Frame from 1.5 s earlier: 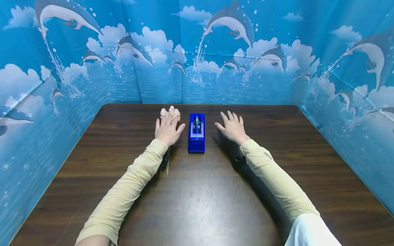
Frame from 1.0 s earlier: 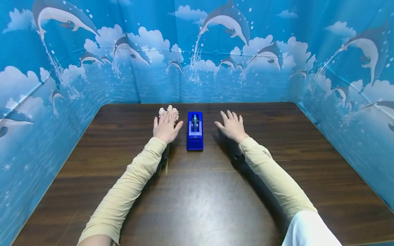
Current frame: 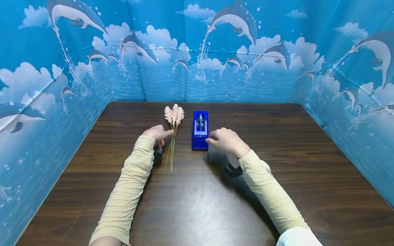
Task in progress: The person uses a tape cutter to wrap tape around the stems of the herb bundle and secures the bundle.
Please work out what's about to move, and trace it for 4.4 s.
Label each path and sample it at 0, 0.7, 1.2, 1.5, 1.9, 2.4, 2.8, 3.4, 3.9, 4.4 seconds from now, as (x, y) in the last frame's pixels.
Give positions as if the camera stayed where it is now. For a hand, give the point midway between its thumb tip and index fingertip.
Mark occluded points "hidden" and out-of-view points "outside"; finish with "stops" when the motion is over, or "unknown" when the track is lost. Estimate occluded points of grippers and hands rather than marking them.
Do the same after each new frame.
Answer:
bundle of pale pink flower stems: (174, 122) (174, 122) (182, 123) (184, 126) (185, 125) (181, 111) (168, 96) (166, 98) (170, 110) (176, 114)
left hand: (164, 135) (172, 140) (171, 144) (172, 146) (173, 145) (175, 132) (175, 115) (187, 109) (197, 113) (201, 117)
right hand: (204, 142) (179, 155) (173, 150) (174, 151) (174, 152) (173, 141) (175, 124) (193, 120) (203, 115) (206, 122)

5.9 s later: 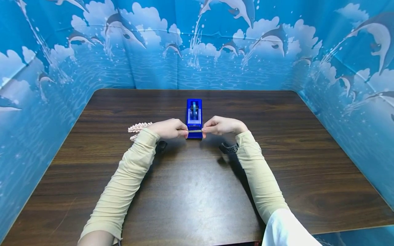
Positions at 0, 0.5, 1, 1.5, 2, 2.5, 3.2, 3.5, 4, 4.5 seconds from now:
bundle of pale pink flower stems: (144, 128) (150, 130) (152, 130) (152, 130) (154, 132) (155, 133) (155, 133) (155, 132) (152, 129) (144, 126)
left hand: (183, 136) (186, 135) (188, 133) (188, 133) (192, 132) (191, 132) (194, 129) (192, 128) (188, 131) (185, 129)
right hand: (199, 133) (201, 132) (202, 126) (192, 119) (192, 115) (193, 120) (195, 128) (194, 130) (197, 123) (200, 121)

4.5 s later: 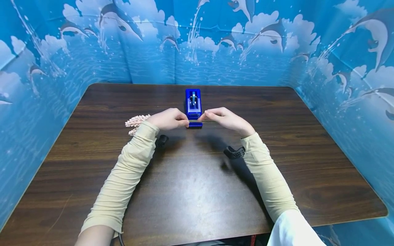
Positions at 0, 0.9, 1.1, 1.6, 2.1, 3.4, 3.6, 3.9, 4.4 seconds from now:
bundle of pale pink flower stems: (142, 122) (139, 121) (139, 121) (138, 119) (138, 118) (136, 118) stops

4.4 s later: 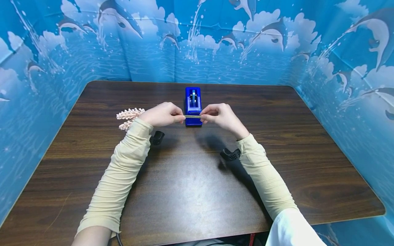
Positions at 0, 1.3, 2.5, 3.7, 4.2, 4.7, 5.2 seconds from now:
left hand: (178, 121) (172, 122) (171, 128) (173, 127) stops
right hand: (196, 117) (197, 121) (200, 127) (200, 126) stops

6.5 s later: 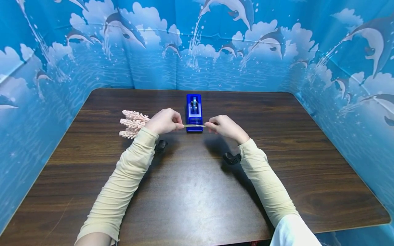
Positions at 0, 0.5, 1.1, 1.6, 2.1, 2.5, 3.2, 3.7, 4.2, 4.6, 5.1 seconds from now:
bundle of pale pink flower stems: (140, 124) (141, 126) (143, 125) (145, 123) (147, 123) (146, 122) (146, 127) (145, 125) (140, 132) (142, 131) (143, 130)
left hand: (177, 127) (177, 126) (176, 125) (177, 121) (177, 123) (176, 124) (177, 125) (176, 128) (178, 136) stops

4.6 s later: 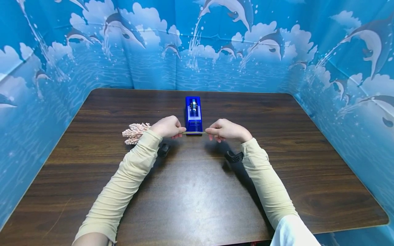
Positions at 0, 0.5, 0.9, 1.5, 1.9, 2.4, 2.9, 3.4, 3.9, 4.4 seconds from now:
bundle of pale pink flower stems: (141, 131) (142, 130) (141, 131) (141, 133) (141, 133) (146, 128) (146, 127) (146, 126) (147, 122) (147, 127)
right hand: (204, 135) (205, 135) (205, 134) (204, 130) (204, 131) (204, 130) (203, 130) (200, 129) (195, 129) (196, 132)

